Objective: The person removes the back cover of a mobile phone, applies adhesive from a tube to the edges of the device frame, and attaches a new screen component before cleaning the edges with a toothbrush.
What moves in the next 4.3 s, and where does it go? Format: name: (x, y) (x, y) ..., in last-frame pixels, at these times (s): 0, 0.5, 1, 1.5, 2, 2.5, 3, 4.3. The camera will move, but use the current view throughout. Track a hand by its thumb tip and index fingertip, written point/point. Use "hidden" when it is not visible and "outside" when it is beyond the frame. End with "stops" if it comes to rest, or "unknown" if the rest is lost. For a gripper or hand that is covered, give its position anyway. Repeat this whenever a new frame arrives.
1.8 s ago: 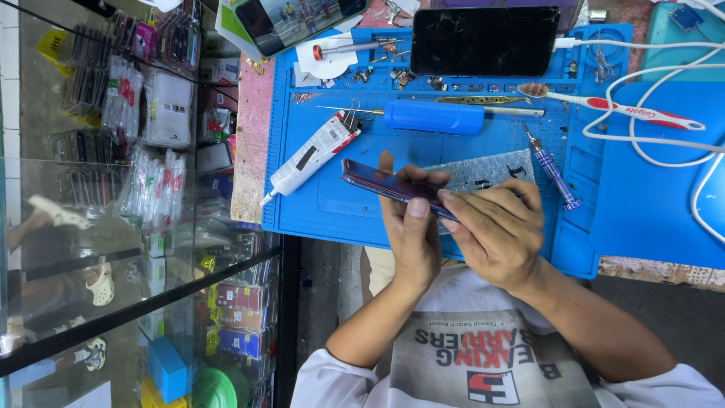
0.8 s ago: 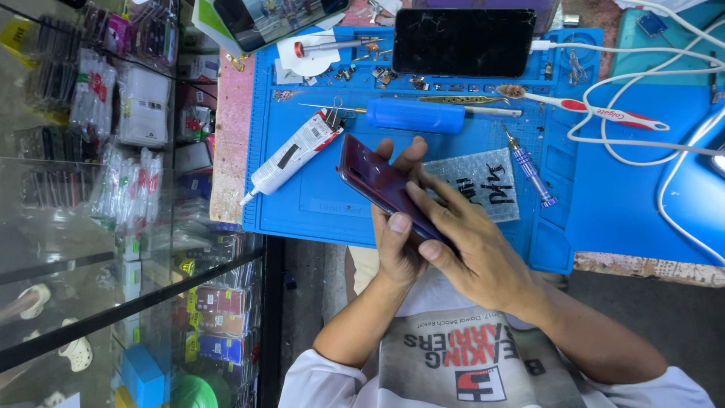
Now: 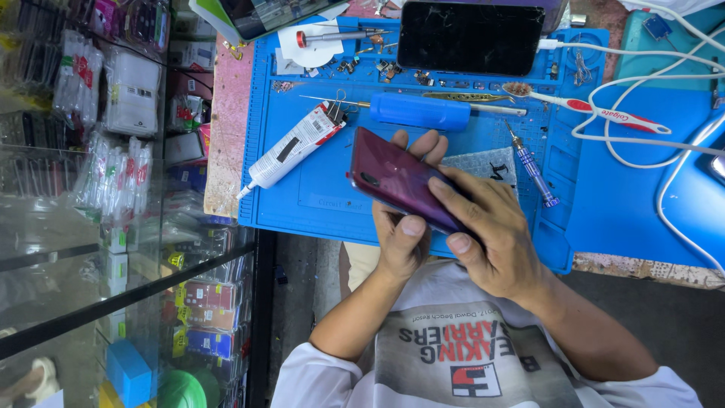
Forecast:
purple phone body: (410, 185) (433, 179) (459, 178) (468, 175) (415, 199) (422, 191) (500, 144) (426, 189)
black phone screen panel: hidden (432, 195) (454, 196) (460, 191) (409, 223) (412, 217) (488, 151) (445, 186)
left hand: (420, 222)/(399, 131) (477, 191)/(391, 161) (499, 182)/(419, 167) (504, 185)/(416, 162) (464, 217)/(366, 180) (468, 224)/(373, 175) (494, 211)/(464, 108) (484, 189)/(490, 142)
right hand: (452, 241)/(437, 182) (493, 204)/(482, 151) (481, 195)/(473, 158) (489, 199)/(482, 161) (479, 240)/(447, 184) (433, 233)/(427, 191) (542, 155)/(551, 124) (547, 203)/(574, 165)

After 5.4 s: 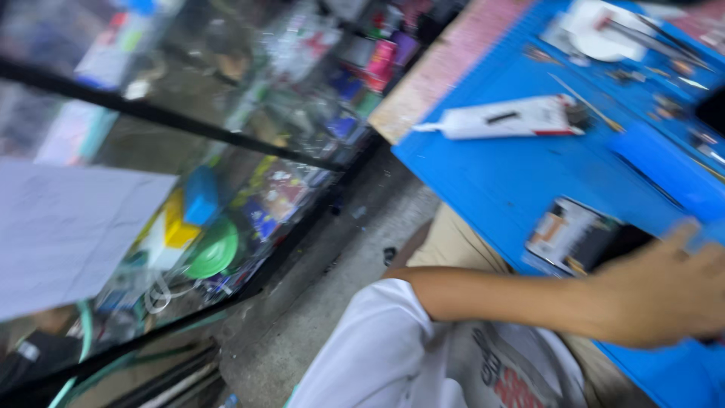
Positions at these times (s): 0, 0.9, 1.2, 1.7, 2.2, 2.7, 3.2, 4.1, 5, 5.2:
purple phone body: (595, 247) (618, 264) stops
black phone screen panel: (629, 252) (664, 283) stops
white and red adhesive tube with binder clip: (506, 118) (696, 395) outside outside outside (629, 214) (631, 214) (632, 215) (635, 200) (638, 196)
small white tube cap: (425, 128) (562, 237) (632, 293) (529, 150) (523, 153) stops
left hand: (686, 322)/outside (652, 387)/(676, 327) (688, 328)/(706, 304) (547, 161)/(567, 137) (529, 226)/(547, 188) (543, 264)/(542, 227) stops
right hand: (668, 292)/(673, 294) outside outside outside outside (698, 160)/(648, 172) (681, 161)/(644, 177) (673, 160)/(640, 178) (681, 143)/(656, 157) (685, 135)/(663, 149)

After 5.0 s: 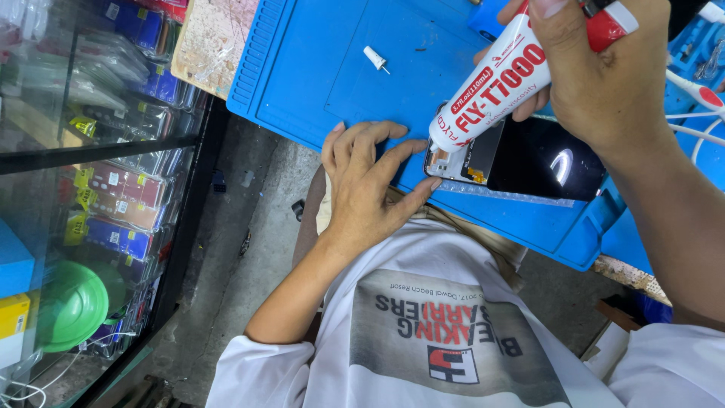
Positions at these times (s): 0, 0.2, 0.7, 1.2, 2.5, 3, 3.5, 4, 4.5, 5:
black phone screen panel: (540, 159) (540, 159) (540, 159) (540, 159) (540, 159) (540, 159) (558, 157) (562, 153) (417, 142) (419, 142)
white and red adhesive tube with binder clip: (504, 82) (506, 74) (512, 48) (521, 39) (556, 73) (691, 29) outside outside (600, 176) (571, 164)
left hand: (436, 184)/(423, 148) (436, 185)/(422, 149) (436, 184)/(422, 148) (437, 184)/(422, 148) (432, 181)/(416, 136) (510, 222)/(558, 145) (546, 199)/(611, 117) (534, 208)/(597, 93) (451, 195)/(447, 84) (445, 194)/(441, 85)
right hand: outside/(521, 24) outside/(526, 10) outside outside (628, 46)/(591, 31) outside outside outside (695, 193)/(649, 167) (656, 175)/(610, 153)

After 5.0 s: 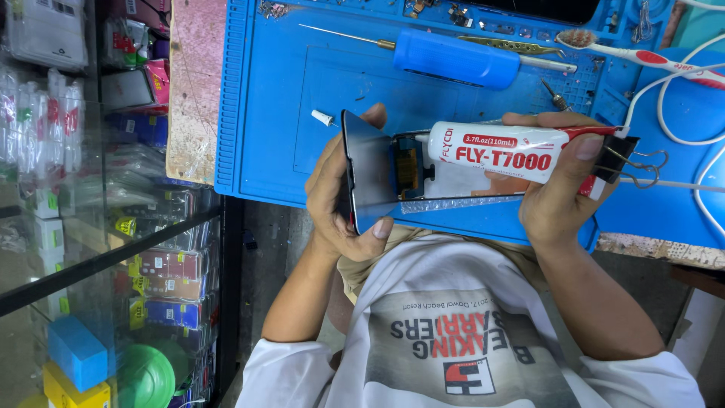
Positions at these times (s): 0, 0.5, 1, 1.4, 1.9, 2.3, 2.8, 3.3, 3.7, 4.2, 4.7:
black phone screen panel: (369, 170) (369, 167) (367, 165) (365, 165) (366, 164) (367, 163) (364, 164) (365, 168) (362, 165) (354, 165) (333, 162)
white and red adhesive tube with binder clip: (515, 152) (514, 151) (516, 152) (519, 153) (521, 151) (524, 152) (537, 154) (556, 153) (571, 153) (600, 153) (641, 154)
left hand: (391, 216)/(359, 124) (390, 214)/(358, 123) (389, 213)/(357, 123) (388, 214)/(354, 123) (387, 213)/(354, 122) (389, 213)/(354, 122) (389, 212)/(357, 121) (391, 210)/(360, 121) (387, 208)/(357, 120) (388, 209)/(360, 125) (379, 215)/(337, 119)
right hand: (591, 144)/(552, 130) (587, 146)/(552, 129) (589, 148)/(556, 132) (597, 150)/(564, 133) (600, 152)/(566, 134) (602, 152)/(568, 135) (619, 154)/(583, 137) (640, 150)/(607, 136) (654, 151)/(620, 136) (691, 157)/(642, 137) outside/(688, 135)

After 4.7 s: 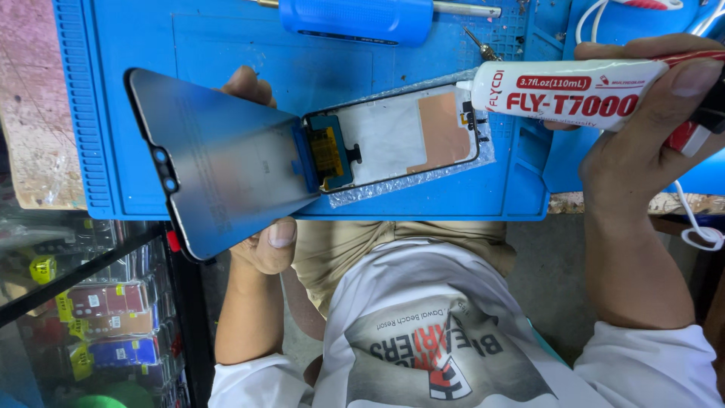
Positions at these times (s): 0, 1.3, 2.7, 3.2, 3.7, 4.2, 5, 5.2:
white and red adhesive tube with binder clip: (583, 94) (475, 160) (417, 184) (420, 183) (422, 181) (429, 177) (459, 167) (469, 166)
left hand: (292, 219)/(221, 108) (278, 218)/(230, 104) (275, 219)/(215, 106) (269, 221)/(212, 106) (267, 219)/(209, 104) (270, 220)/(209, 103) (274, 217)/(220, 107) (276, 220)/(217, 110)
right hand: (687, 104)/(631, 63) (571, 113)/(514, 124) (476, 161)/(456, 144) (477, 156)/(457, 145) (481, 154)/(458, 141) (487, 148)/(463, 141) (519, 132)/(493, 132) (527, 129)/(503, 133)

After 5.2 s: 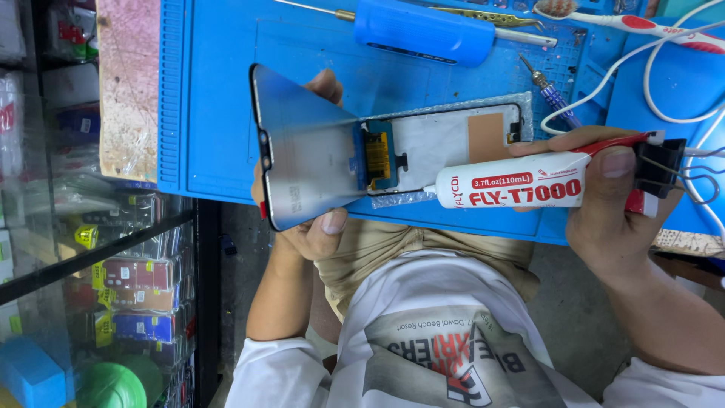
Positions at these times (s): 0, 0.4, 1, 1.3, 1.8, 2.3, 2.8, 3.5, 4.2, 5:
black phone screen panel: (309, 152) (305, 154) (304, 156) (301, 155) (302, 154) (295, 156) (293, 155) (291, 153) (288, 153) (297, 150)
white and red adhesive tube with binder clip: (529, 180) (547, 178) (582, 172) (601, 166) (634, 163) (661, 170) (665, 163) (667, 160) (672, 151) (709, 182)
left hand: (341, 208)/(298, 98) (344, 213)/(300, 105) (348, 212)/(298, 106) (348, 209)/(294, 108) (346, 205)/(289, 100) (349, 205)/(290, 98) (347, 201)/(283, 97) stops
right hand: (600, 150)/(568, 152) (627, 144)/(572, 153) (676, 142)/(613, 147) (700, 131)/(627, 146) outside/(665, 137) outside/(702, 149) outside/(705, 140) outside/(709, 138) outside/(718, 127) outside/(695, 130)

